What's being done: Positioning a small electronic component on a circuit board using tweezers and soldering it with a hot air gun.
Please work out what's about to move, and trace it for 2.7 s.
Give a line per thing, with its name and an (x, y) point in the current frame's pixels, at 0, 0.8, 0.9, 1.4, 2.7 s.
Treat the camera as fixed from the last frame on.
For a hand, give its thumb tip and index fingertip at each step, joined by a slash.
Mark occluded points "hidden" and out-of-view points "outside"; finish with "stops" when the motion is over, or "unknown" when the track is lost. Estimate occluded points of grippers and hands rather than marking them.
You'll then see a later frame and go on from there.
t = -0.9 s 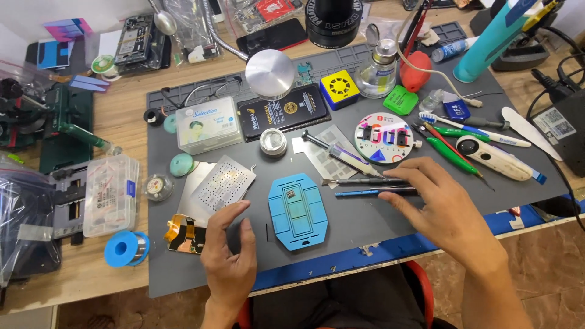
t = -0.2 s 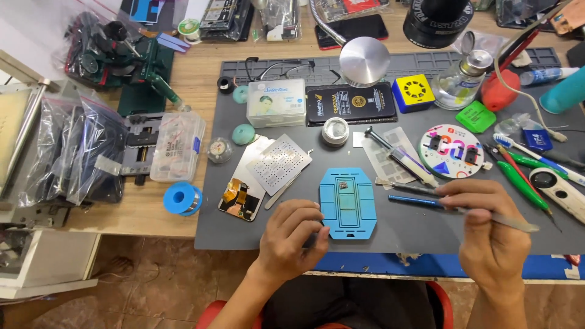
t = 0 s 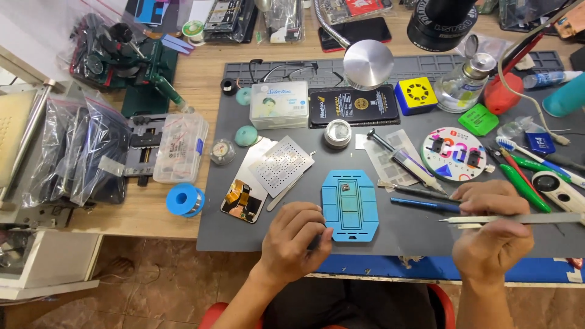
silver metal tweezers: (512, 219) (449, 190) (439, 189) (433, 190) hidden
left hand: (332, 229)/(320, 234) (328, 224)/(323, 224) (327, 223)/(322, 223) (328, 221)/(324, 223) (318, 220)/(314, 221)
right hand: (515, 223)/(469, 203) (430, 188)/(433, 179) (425, 190)/(428, 180) (418, 193)/(421, 184) (545, 48)/(548, 50)

